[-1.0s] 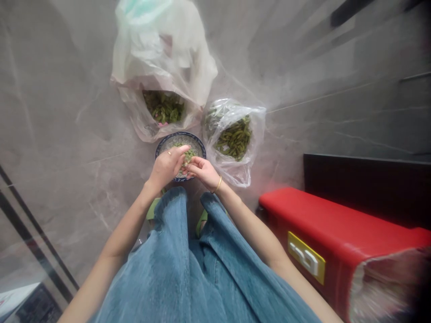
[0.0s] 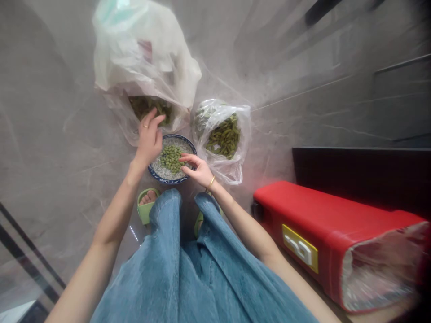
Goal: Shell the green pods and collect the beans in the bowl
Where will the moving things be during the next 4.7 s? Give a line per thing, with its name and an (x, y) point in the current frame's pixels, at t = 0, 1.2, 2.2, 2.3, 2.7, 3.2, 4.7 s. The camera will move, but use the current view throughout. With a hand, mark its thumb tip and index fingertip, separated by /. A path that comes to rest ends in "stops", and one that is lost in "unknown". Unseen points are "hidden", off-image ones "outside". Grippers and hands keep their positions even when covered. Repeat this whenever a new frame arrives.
green bean pod: hidden (232, 147) (188, 167) (191, 168) (189, 169) (183, 166) (181, 169)
left hand: (162, 128)/(166, 117) (178, 167)/(185, 164) (184, 171)/(188, 159) (185, 173)/(191, 162) (188, 174)/(189, 160) (180, 168)/(183, 161) (178, 168)/(176, 160)
right hand: (180, 168)/(179, 162) (230, 149)/(231, 144) (190, 167)/(190, 165) (189, 162)/(189, 168) (186, 164)/(193, 174) (185, 163)/(184, 172) (185, 159)/(180, 172)

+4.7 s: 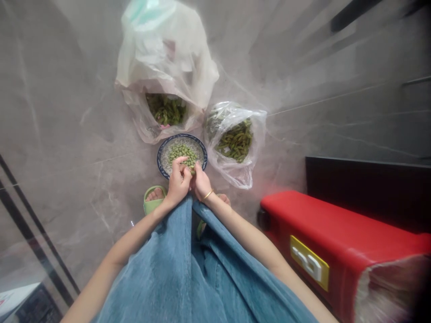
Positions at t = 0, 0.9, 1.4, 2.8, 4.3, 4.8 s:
green bean pod: (191, 169) (189, 164) (204, 161) (195, 166) hidden hidden
left hand: (188, 167)/(186, 159) (188, 168)/(190, 158) (197, 174)/(205, 166) (191, 165)/(195, 152) (165, 135)/(163, 120) (186, 146)/(189, 133)
right hand: (196, 159)/(189, 172) (192, 161)/(191, 174) (210, 148)/(204, 161) (198, 163)/(200, 175) (179, 139)/(179, 127) (229, 152)/(226, 147)

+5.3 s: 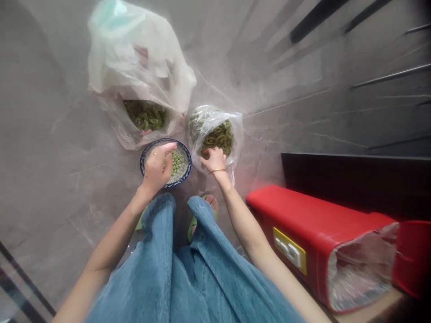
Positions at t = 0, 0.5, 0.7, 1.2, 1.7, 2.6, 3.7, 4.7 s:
green bean pod: hidden hidden hidden hidden (209, 152) (185, 162) (176, 169) (176, 164)
left hand: (170, 156)/(176, 146) (168, 157)/(174, 148) (168, 157)/(174, 148) (170, 158)/(177, 151) (174, 159)/(181, 152) (181, 168)/(186, 157) (177, 169)/(177, 163) (174, 168)/(174, 154)
right hand: (201, 157)/(203, 155) (212, 155)/(212, 153) (216, 149)/(217, 146) (205, 152)/(204, 151) (207, 154)/(208, 151) (186, 154)/(188, 171) (177, 170)/(178, 178) (175, 160)/(178, 172)

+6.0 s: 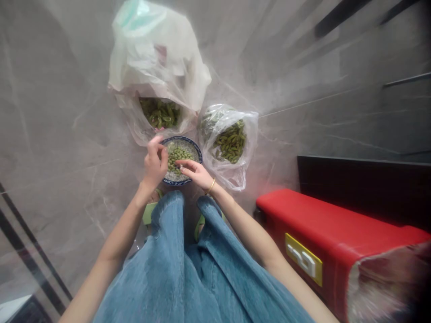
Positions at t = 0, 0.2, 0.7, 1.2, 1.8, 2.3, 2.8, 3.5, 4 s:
green bean pod: hidden hidden hidden hidden hidden (233, 144) (199, 159) (195, 165) (188, 162)
left hand: (165, 148)/(162, 135) (163, 121)/(152, 102) (184, 150)/(187, 137) (188, 157)/(193, 145) (187, 158)/(193, 147) (188, 158)/(194, 148) (197, 165)/(202, 152) (193, 170)/(200, 159) (185, 160)/(186, 155)
right hand: (179, 168)/(176, 163) (185, 163)/(182, 156) (228, 150)/(231, 148) (230, 148)/(231, 148) (229, 144)/(232, 141) (230, 143)/(232, 141) (200, 163)/(201, 161) (191, 159)/(199, 172) (191, 161)/(190, 170)

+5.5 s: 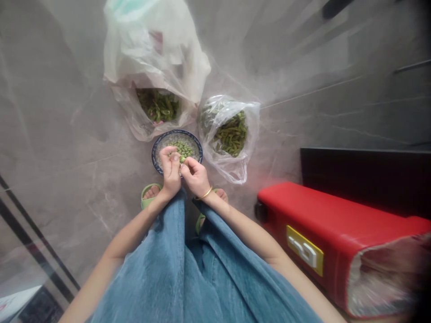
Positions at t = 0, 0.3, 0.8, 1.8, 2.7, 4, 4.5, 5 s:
green bean pod: hidden hidden hidden hidden (226, 137) (197, 149) stops
left hand: (176, 157)/(175, 150) (175, 158)/(173, 151) (174, 158)/(173, 150) (177, 137)/(183, 130) (192, 152)/(202, 148) (195, 149)/(191, 141) (199, 151)/(193, 141) (196, 155)/(196, 146)
right hand: (182, 166)/(186, 173) (179, 164)/(181, 170) (176, 162)/(180, 171) (223, 143)/(220, 142) (221, 138)/(223, 133) (227, 137)/(224, 136) (204, 144)/(200, 159) (202, 145)/(203, 162)

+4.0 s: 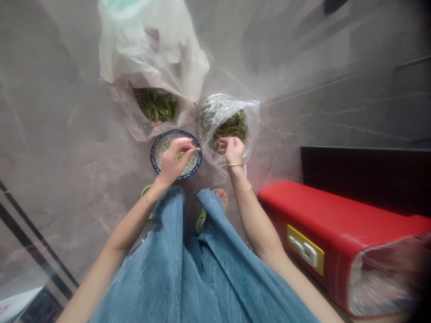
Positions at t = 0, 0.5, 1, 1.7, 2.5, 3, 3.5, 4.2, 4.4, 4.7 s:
green bean pod: (196, 149) (199, 150) (197, 150) (196, 150) (194, 151) (193, 149) (192, 155) (188, 156) (187, 157) (184, 167)
left hand: (193, 150)/(190, 142) (198, 151)/(191, 141) (195, 155)/(195, 146) (193, 154)/(188, 148) (192, 155)/(192, 152) (193, 154)/(191, 143) (191, 162)/(195, 148) (188, 160)/(186, 151) (186, 160)/(183, 153) (184, 163)/(180, 154)
right hand: (226, 136)/(223, 135) (202, 145)/(199, 159) (201, 145)/(202, 163) (200, 140)/(200, 160) (196, 144)/(199, 159) (198, 141)/(199, 157) (189, 149)/(202, 165) (190, 150)/(197, 169) (189, 153)/(192, 169) (186, 165)/(196, 183)

